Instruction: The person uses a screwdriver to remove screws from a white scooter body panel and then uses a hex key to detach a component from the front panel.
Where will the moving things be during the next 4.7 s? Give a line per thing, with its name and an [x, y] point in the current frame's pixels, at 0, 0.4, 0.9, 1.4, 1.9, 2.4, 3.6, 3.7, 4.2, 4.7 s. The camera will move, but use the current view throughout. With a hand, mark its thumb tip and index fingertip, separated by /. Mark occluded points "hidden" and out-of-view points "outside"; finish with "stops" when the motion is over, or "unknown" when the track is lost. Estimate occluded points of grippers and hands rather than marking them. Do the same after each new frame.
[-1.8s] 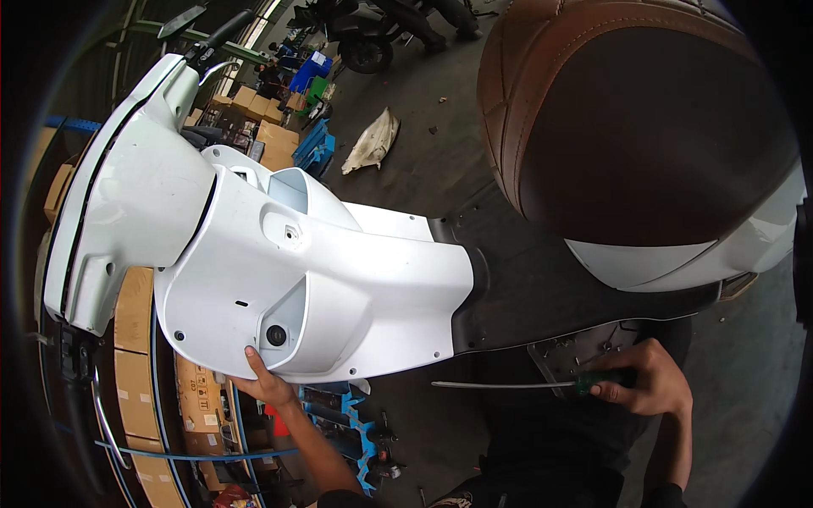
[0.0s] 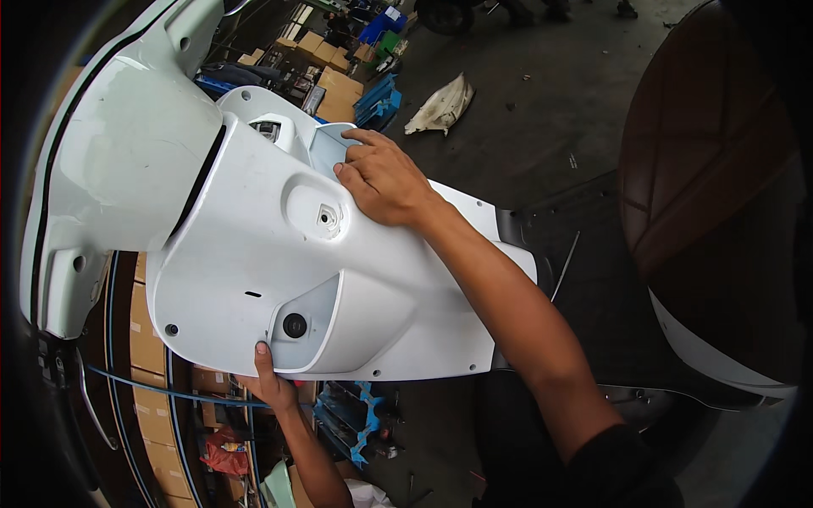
L-shaped metal hex key: hidden hidden hidden hidden [604, 393] [612, 399] [581, 430] [603, 421] [640, 392] [658, 399]
small black plastic hook: hidden hidden hidden hidden hidden hidden [575, 424] [572, 432] [563, 413] [557, 405]
left hand: [256, 343]/[240, 327] [259, 344]/[239, 327] [254, 344]/[239, 327] [238, 334]/[233, 319] [306, 369]/[275, 352] [543, 429]/[548, 420] [578, 424]/[584, 425] [574, 425]/[579, 428] [560, 408]/[566, 411] [553, 403]/[562, 403]
right hand: [339, 167]/[341, 170] [337, 167]/[346, 185] [337, 171]/[346, 188] [390, 230]/[386, 205] [625, 449]/[623, 435] [615, 407]/[614, 398] [580, 435]/[583, 421] [597, 425]/[601, 413] [617, 385]/[620, 379] [646, 395]/[649, 387]

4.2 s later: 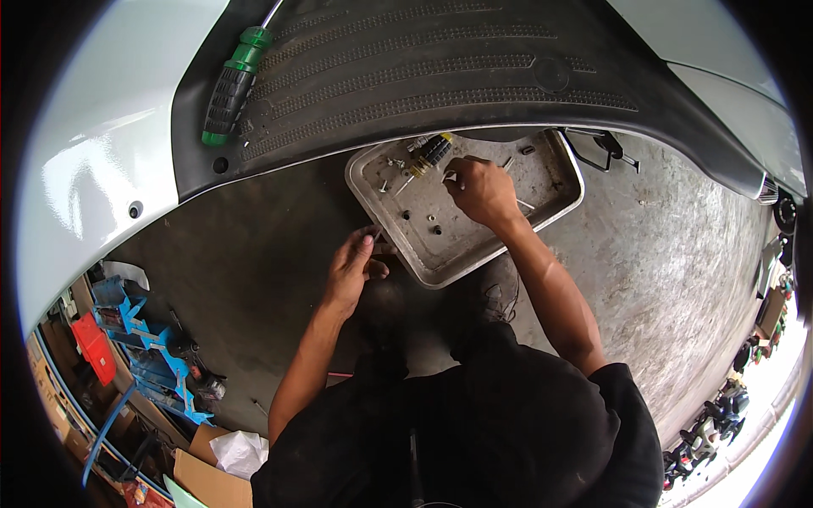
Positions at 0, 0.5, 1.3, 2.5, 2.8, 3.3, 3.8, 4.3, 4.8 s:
L-shaped metal hex key: [489, 189] [522, 196] [413, 239] [417, 223] [421, 233] hidden hidden hidden hidden
small black plastic hook: [379, 245] [363, 236] [391, 238] [383, 227] [336, 209] hidden hidden hidden hidden
left hand: [370, 238]/[382, 241] [355, 233]/[370, 231] [389, 241]/[399, 239] [376, 231]/[388, 226] [331, 221]/[331, 203] unknown
right hand: [451, 182]/[452, 174] [503, 191]/[503, 181] [406, 250]/[406, 241] [416, 239]/[402, 231] [387, 251]/[379, 240] unknown

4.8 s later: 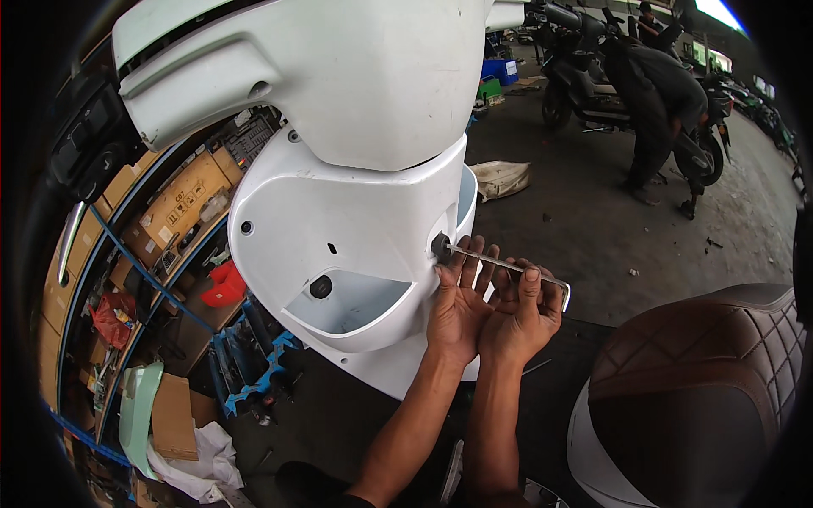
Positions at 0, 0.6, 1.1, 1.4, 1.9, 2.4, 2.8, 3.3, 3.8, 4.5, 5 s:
L-shaped metal hex key: [508, 265] [505, 267] [510, 275] [512, 278] [510, 266] [514, 282] [508, 266] [508, 274] stops
left hand: [437, 266]/[468, 240] [466, 257]/[476, 250] [465, 254]/[477, 251] [468, 253]/[477, 253] [432, 264]/[460, 237] [437, 249]/[460, 224] [446, 248]/[460, 231] stops
right hand: [534, 270]/[534, 267] [528, 270]/[526, 257] [540, 290]/[558, 259] [578, 278]/[567, 270] [556, 290]/[548, 297] [529, 326]/[547, 281] [550, 314]/[560, 271] [575, 283]/[561, 284] [567, 286]/[556, 307] [554, 296]/[558, 314] [548, 310]/[554, 293]

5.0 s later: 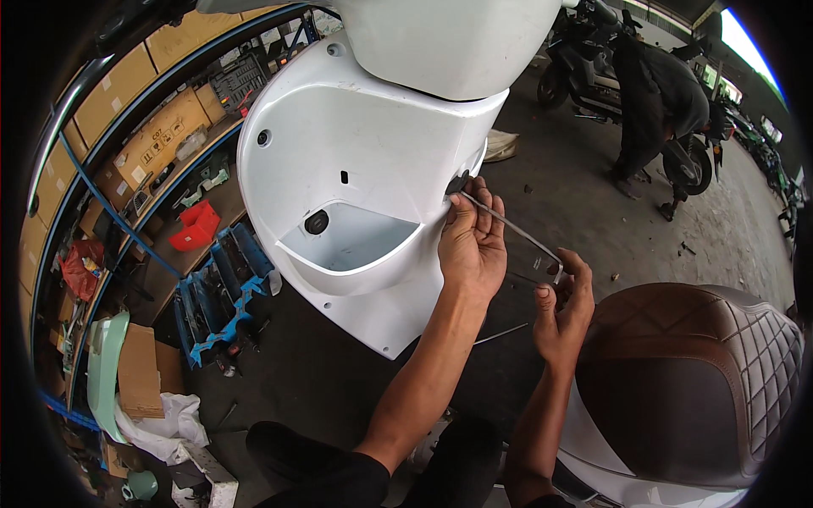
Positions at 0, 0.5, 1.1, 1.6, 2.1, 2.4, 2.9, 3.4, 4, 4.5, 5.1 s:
L-shaped metal hex key: [514, 229] [507, 234] [507, 235] [507, 230] [505, 233] [503, 236] [500, 227] [504, 233] [450, 252] [436, 248] [411, 255]
left hand: [450, 193]/[469, 181] [447, 193]/[467, 179] [505, 222]/[516, 217] [508, 220]/[522, 223] [502, 222]/[513, 225] [498, 223]/[512, 226] [518, 229]/[531, 233] [524, 242]/[537, 256] [422, 283]/[438, 284] [407, 297]/[418, 292] [373, 299]/[388, 305]
right hand: [551, 268]/[555, 255] [564, 255]/[552, 265] [551, 270]/[538, 290] [568, 247]/[550, 273] [551, 257]/[557, 255] [540, 270]/[550, 268] [558, 251]/[528, 288] [549, 268]/[540, 270] [478, 215]/[474, 221] [458, 191]/[458, 203] [458, 186]/[454, 209]

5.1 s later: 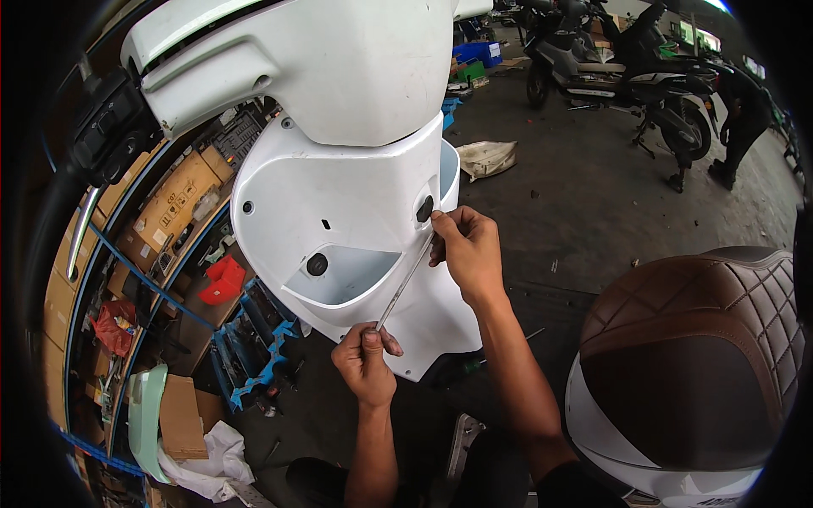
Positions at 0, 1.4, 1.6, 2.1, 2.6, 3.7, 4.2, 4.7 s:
green-handled screwdriver: [480, 363] [480, 363] [480, 363] [480, 363] [480, 363] [480, 363] [476, 371] [478, 445]
L-shaped metal hex key: [405, 282] [455, 190] [486, 419] [496, 466] [501, 450] hidden hidden hidden
left hand: [369, 326]/[387, 330] [408, 284]/[388, 285] [398, 433]/[399, 418] [441, 470]/[448, 446] [431, 488]/[444, 465] [458, 436]/[459, 410] [463, 392]/[457, 372] outside
right hand: [435, 212]/[436, 233] [473, 250]/[477, 241] [506, 432]/[503, 427] [508, 489]/[506, 482] [501, 499]/[504, 497] [540, 424]/[538, 419] outside unknown

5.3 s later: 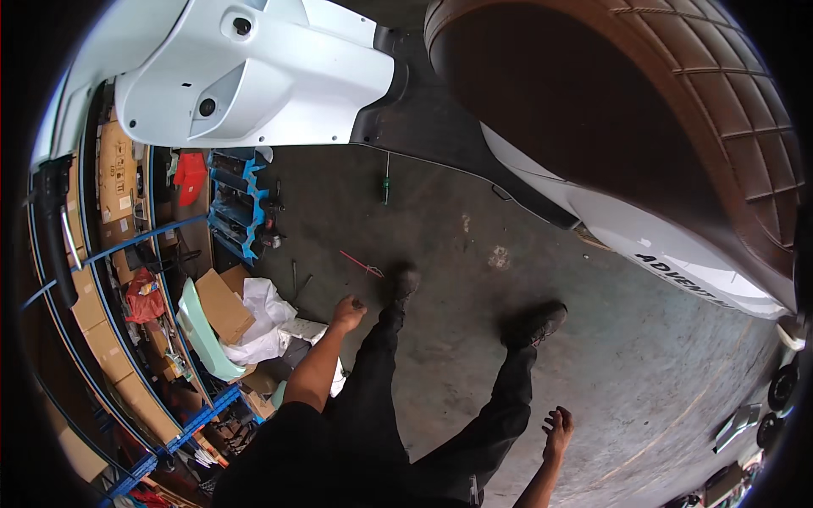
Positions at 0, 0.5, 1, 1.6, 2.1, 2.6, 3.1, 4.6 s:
green-handled screwdriver: [386, 179] [399, 178] outside [714, 476] hidden hidden hidden hidden
left hand: [365, 310]/[359, 303] [414, 199]/[407, 181] [436, 431]/[457, 433] [638, 380]/[638, 374] unknown
right hand: [558, 412]/[558, 408] [519, 436]/[522, 435] [483, 430]/[499, 417] [696, 479]/[700, 469] unknown

